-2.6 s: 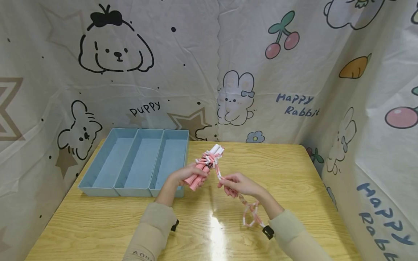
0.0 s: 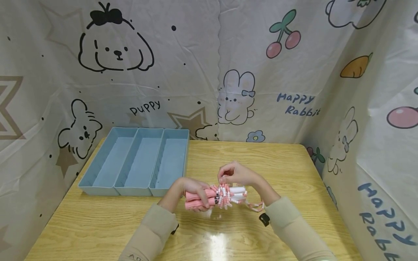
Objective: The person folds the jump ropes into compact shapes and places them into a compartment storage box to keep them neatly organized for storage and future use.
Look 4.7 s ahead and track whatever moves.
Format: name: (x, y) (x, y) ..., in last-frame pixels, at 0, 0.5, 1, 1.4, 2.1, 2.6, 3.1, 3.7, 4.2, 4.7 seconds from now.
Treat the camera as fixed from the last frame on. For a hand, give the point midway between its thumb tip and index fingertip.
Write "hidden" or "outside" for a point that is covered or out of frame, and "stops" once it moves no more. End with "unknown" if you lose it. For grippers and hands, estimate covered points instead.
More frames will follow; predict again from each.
pink and white jump rope: (217, 196) (218, 193) (214, 177) (208, 168) (207, 165) (206, 165) (204, 164) (206, 170) (210, 177) (211, 184)
left hand: (210, 205) (211, 202) (209, 186) (206, 179) (207, 174) (206, 172) (204, 174) (205, 179) (206, 187) (205, 194)

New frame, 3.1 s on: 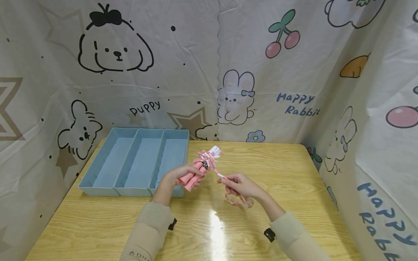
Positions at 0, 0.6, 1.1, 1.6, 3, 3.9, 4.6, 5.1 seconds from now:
pink and white jump rope: (204, 165) (206, 170) (209, 177) (211, 184) (215, 195) (216, 197) (215, 188) (212, 176)
left hand: (204, 174) (205, 179) (205, 187) (205, 194) (207, 202) (207, 204) (207, 198) (207, 187)

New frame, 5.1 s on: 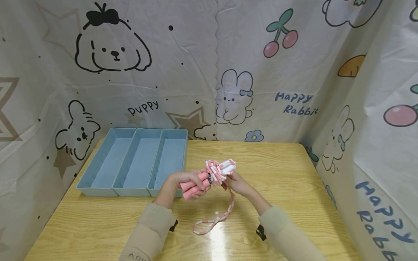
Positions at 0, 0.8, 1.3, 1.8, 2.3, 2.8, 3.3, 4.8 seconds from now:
pink and white jump rope: (211, 176) (204, 166) (203, 164) (204, 166) (205, 171) (208, 176) (208, 179) (213, 192)
left hand: (205, 187) (200, 178) (199, 176) (201, 176) (203, 179) (201, 186) (202, 189) (207, 202)

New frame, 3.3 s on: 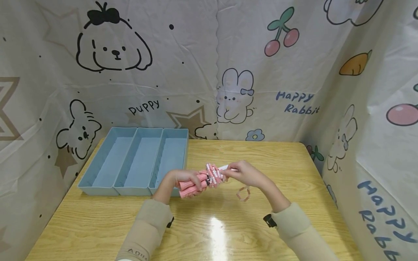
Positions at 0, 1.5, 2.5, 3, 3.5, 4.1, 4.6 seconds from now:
pink and white jump rope: (209, 178) (214, 192) (211, 181) (209, 176) (207, 173) stops
left hand: (202, 188) (208, 201) (205, 192) (203, 187) (201, 184) stops
right hand: (224, 175) (223, 175) (226, 173) (225, 176) (222, 176) (220, 178) (219, 184)

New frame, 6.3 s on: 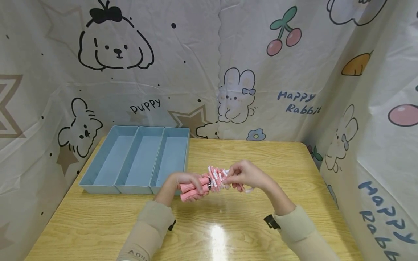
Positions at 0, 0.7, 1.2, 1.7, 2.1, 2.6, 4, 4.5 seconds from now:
pink and white jump rope: (210, 183) (213, 189) (216, 194) (217, 194) (216, 194) (216, 194) (214, 186) (212, 186)
left hand: (204, 192) (205, 198) (208, 202) (208, 202) (207, 203) (207, 202) (206, 197) (204, 197)
right hand: (227, 182) (227, 181) (227, 176) (226, 172) (227, 170) (228, 171) (229, 166) (233, 166)

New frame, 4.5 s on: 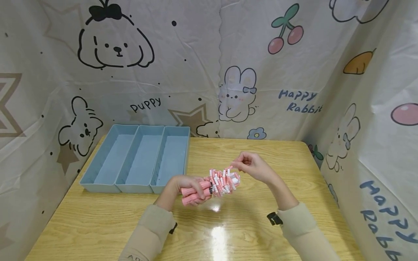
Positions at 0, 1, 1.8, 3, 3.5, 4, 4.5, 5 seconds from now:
left hand: (204, 196) (204, 196) (206, 194) (206, 192) stops

